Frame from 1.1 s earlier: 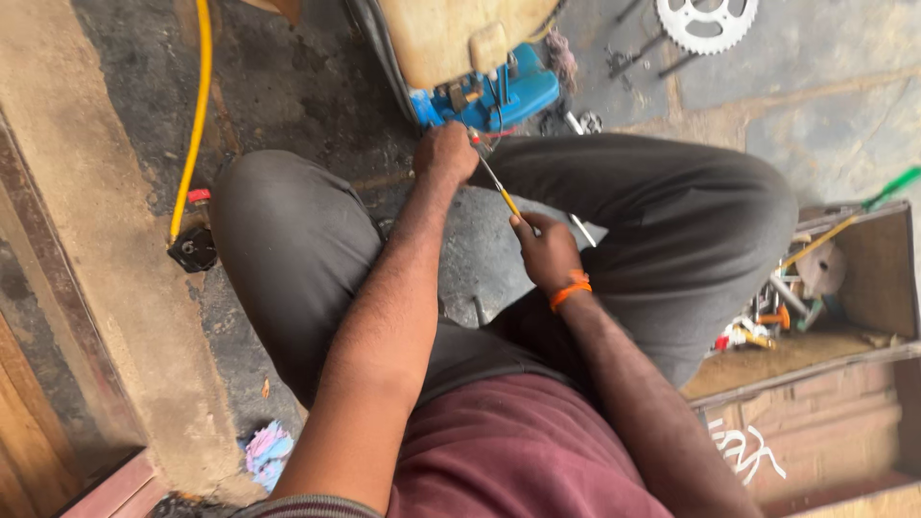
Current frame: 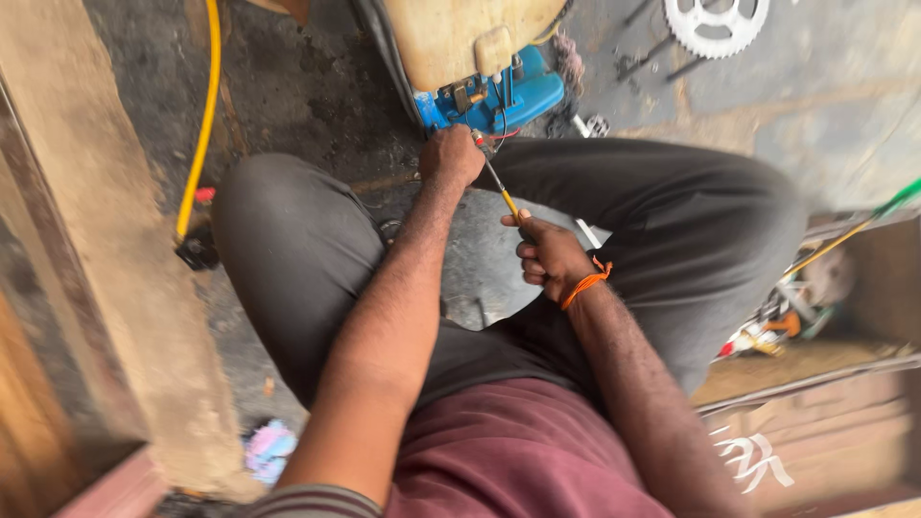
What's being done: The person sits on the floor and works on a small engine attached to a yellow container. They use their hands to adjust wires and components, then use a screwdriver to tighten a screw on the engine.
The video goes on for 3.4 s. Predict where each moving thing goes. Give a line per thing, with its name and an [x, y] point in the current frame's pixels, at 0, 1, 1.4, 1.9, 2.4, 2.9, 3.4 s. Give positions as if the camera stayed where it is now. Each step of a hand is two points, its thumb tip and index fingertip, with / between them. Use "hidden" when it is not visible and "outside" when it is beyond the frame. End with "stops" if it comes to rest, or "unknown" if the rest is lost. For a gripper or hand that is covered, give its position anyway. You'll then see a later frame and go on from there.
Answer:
yellow-shafted screwdriver: [509, 203] [525, 210] [526, 205] [526, 213] [526, 196] [532, 201] [532, 204]
left hand: [471, 140]/[466, 140] [460, 155]/[455, 187] [456, 136]/[451, 170] [447, 171]/[470, 183] [452, 177]/[468, 185] [451, 159]/[472, 189] [458, 146]/[461, 178]
right hand: [524, 209]/[504, 219] [524, 229]/[524, 234] [523, 232]/[522, 233] [521, 232]/[521, 234] [522, 220]/[522, 224] [528, 225]/[529, 228] [526, 228]/[528, 231]

